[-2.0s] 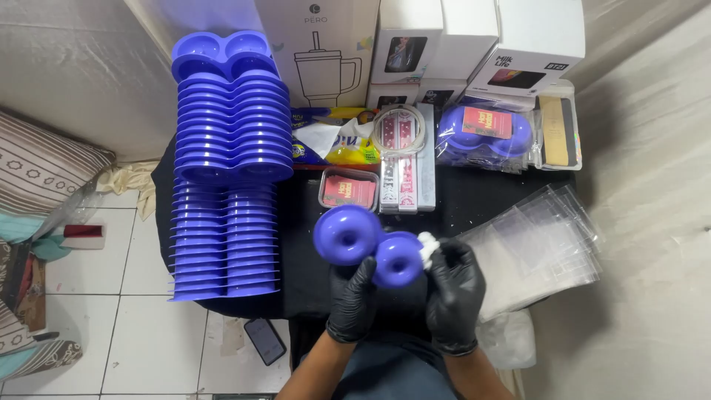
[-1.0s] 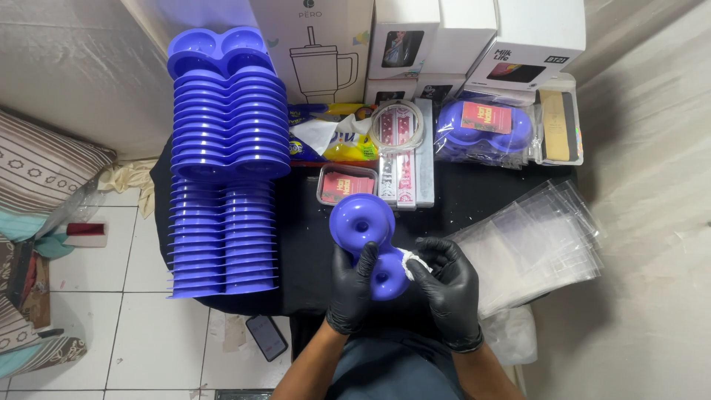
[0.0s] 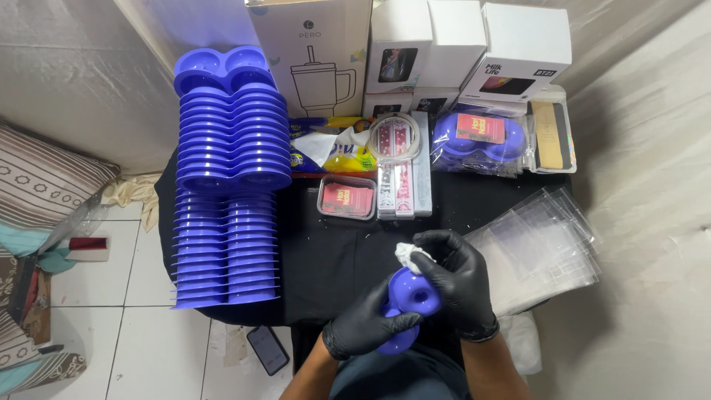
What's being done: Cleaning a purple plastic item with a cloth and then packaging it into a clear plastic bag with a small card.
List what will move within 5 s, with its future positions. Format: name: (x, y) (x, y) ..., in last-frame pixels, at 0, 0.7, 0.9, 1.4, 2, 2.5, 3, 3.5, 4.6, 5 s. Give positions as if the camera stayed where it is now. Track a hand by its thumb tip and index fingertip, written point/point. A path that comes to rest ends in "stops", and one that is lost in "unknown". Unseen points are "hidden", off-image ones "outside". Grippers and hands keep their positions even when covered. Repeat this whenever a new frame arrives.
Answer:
purple plastic double donut mold: (405, 311) (402, 295) (402, 291) (415, 280) (403, 276) (388, 271) (390, 274) (383, 270) (388, 284) (381, 272)
crumpled white tissue: (408, 256) (391, 270) (413, 280) (434, 256) (419, 255) (387, 282) (422, 244) (375, 274) (405, 264) (379, 273)
left hand: (420, 318)/(418, 272) (408, 303)/(400, 301) (419, 295)/(415, 271) (399, 280)/(415, 249) (389, 261)/(398, 229) (368, 256)/(404, 230) (355, 255)/(398, 251) (350, 251)/(406, 250) (370, 248)/(397, 253) (361, 243)/(396, 244)
right hand: (414, 256)/(418, 240) (395, 274)/(395, 260) (424, 283)/(425, 275) (427, 261)/(433, 246) (419, 261)/(428, 253) (384, 296)/(384, 286) (430, 255)/(432, 246) (380, 288)/(369, 283) (404, 255)/(403, 259) (381, 279)/(367, 276)

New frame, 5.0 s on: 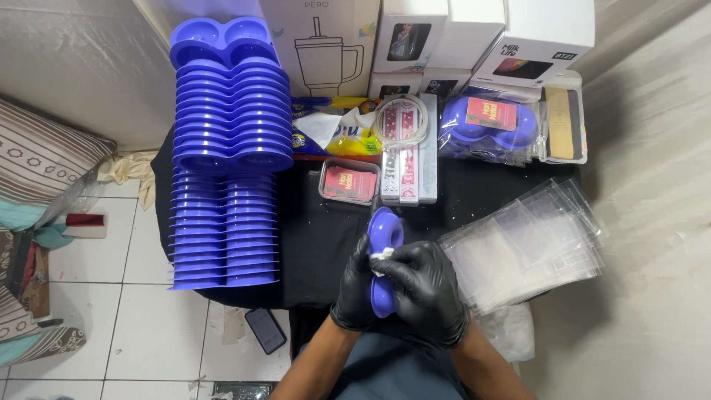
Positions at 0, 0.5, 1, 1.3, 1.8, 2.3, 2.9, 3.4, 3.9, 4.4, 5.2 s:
purple plastic double donut mold: (382, 258) (386, 264) (381, 264) (376, 259) (385, 265) (382, 268) (388, 266) (381, 266) (388, 267) (394, 276) (372, 246)
crumpled white tissue: (381, 259) (419, 229) (404, 213) (390, 260) (405, 240) (400, 238) (410, 230) (397, 260) (373, 270) (441, 244) (382, 263)
left hand: (363, 228)/(398, 230) (363, 233)/(397, 235) (351, 235)/(397, 228) (346, 232)/(400, 222) (354, 239)/(400, 225) (358, 224)/(393, 223) (363, 234)/(404, 245) (352, 232)/(408, 226) (361, 237)/(394, 213) (359, 235)/(404, 218) (329, 231)/(389, 217)
right hand: (382, 265)/(368, 262) (425, 244)/(416, 235) (401, 251)/(403, 224) (396, 273)/(389, 261) (407, 245)/(422, 237) (391, 251)/(396, 242) (410, 240)/(414, 227) (406, 268)/(400, 265) (396, 284)/(374, 266) (455, 246)/(452, 238) (389, 276)/(388, 263)

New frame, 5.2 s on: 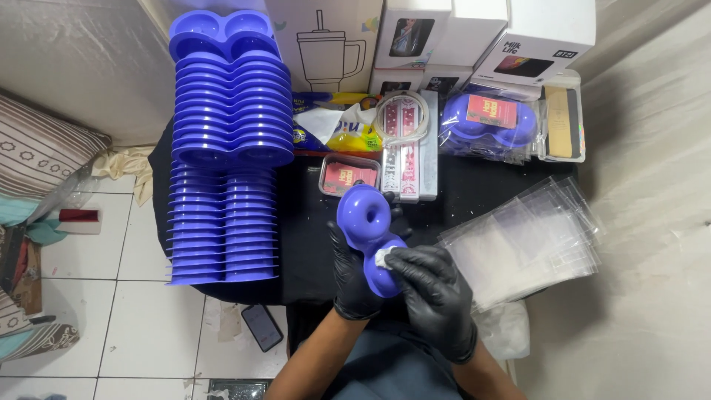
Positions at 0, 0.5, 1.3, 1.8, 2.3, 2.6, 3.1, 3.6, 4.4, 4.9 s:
purple plastic double donut mold: (373, 241) (366, 239) (377, 245) (377, 244) (361, 241) (349, 237) (360, 241) (370, 236) (361, 239) (383, 253)
crumpled white tissue: (384, 258) (413, 258) (402, 276) (379, 264) (407, 249) (396, 270) (390, 250) (380, 254) (412, 257) (410, 252)
left hand: (330, 226)/(391, 213) (315, 214)/(378, 191) (334, 232)/(395, 214) (331, 230)/(397, 219) (310, 237)/(371, 206) (304, 245)/(345, 208) (310, 243)/(361, 209) (343, 234)/(355, 205) (310, 219)/(370, 193) (341, 219)/(403, 206)
right hand: (391, 271)/(390, 258) (424, 264)/(423, 258) (408, 278)/(408, 273) (401, 284)/(380, 263) (416, 262)/(416, 254) (395, 283)/(399, 281) (399, 266)/(393, 254) (391, 278)/(377, 259) (422, 255)/(410, 258) (431, 272)/(405, 254)

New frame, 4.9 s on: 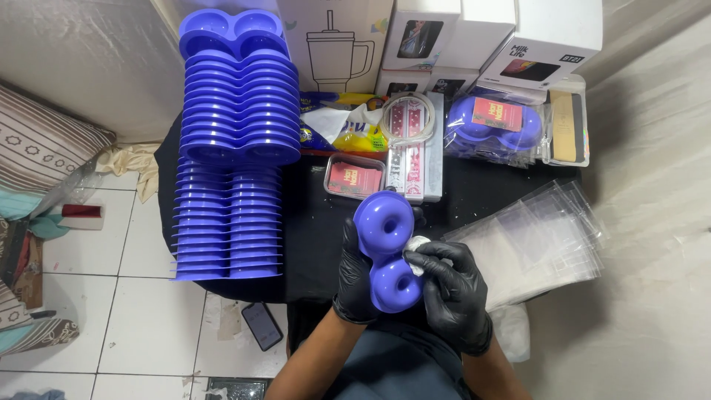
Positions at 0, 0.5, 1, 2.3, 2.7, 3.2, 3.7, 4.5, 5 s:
purple plastic double donut mold: (388, 252) (377, 236) (370, 235) (380, 238) (374, 234) (369, 232) (377, 232) (407, 253) (389, 249)
crumpled white tissue: (416, 252) (417, 269) (397, 261) (408, 243) (394, 283) (417, 268) (427, 251) (423, 215) (381, 267)
left hand: (347, 218)/(409, 206) (341, 209)/(389, 196) (325, 217)/(378, 193) (323, 210)/(384, 194) (330, 213)/(395, 201) (332, 209)/(396, 190) (326, 217)/(389, 188) (386, 232)/(403, 193) (361, 221)/(402, 212)
right hand: (435, 273)/(411, 254) (427, 280)/(423, 276) (394, 277)/(397, 255) (416, 279)/(416, 239) (408, 299)/(397, 283) (426, 274)/(422, 269) (442, 262)/(439, 253) (433, 228)/(435, 221) (399, 279)/(384, 266)

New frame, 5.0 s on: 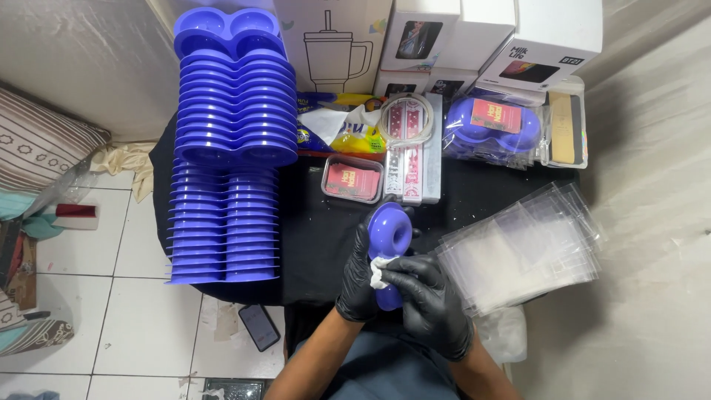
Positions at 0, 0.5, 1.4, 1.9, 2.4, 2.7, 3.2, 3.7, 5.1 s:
purple plastic double donut mold: (388, 252) (398, 272) (388, 265) (386, 267) (388, 274) (389, 272) (387, 263) (387, 261) (374, 260)
crumpled white tissue: (380, 271) (414, 237) (393, 251) (397, 251) (381, 232) (406, 228) (412, 261) (402, 261) (395, 261)
left hand: (360, 224)/(401, 214) (357, 227)/(398, 229) (362, 230)/(393, 217) (371, 226)/(398, 212) (374, 240)/(401, 225) (386, 255)/(393, 233) (397, 263)/(398, 259) (391, 263)/(393, 265) (369, 260)/(367, 268)
right hand: (398, 283)/(383, 270) (426, 256)/(427, 240) (399, 264)/(396, 247) (401, 256)/(403, 248) (398, 265)/(391, 231) (421, 252)/(417, 234) (424, 260)/(434, 253) (411, 268)/(416, 267) (394, 249)/(392, 243)

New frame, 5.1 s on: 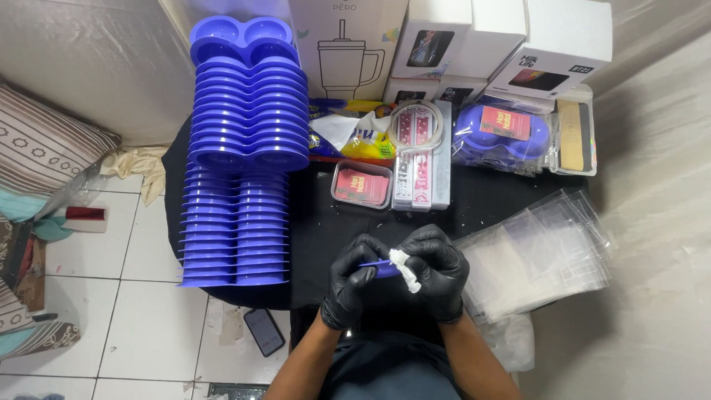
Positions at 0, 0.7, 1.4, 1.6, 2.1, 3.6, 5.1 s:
purple plastic double donut mold: (383, 268) (371, 264) (367, 254) (382, 252) (377, 262) (393, 273) (370, 268)
crumpled white tissue: (404, 269) (387, 256) (403, 254) (418, 255) (390, 261) (419, 277) (398, 270)
left hand: (379, 267)/(377, 275) (355, 260)/(361, 274) (329, 252)/(336, 250) (348, 256)/(356, 234) (387, 260)/(385, 255) (392, 271)/(386, 266) (395, 259)/(357, 244)
right hand: (404, 257)/(402, 250) (387, 247)/(384, 250) (411, 244)/(407, 246) (429, 246)/(426, 246) (396, 254)/(397, 248) (425, 264)/(424, 264) (404, 263)/(395, 267)

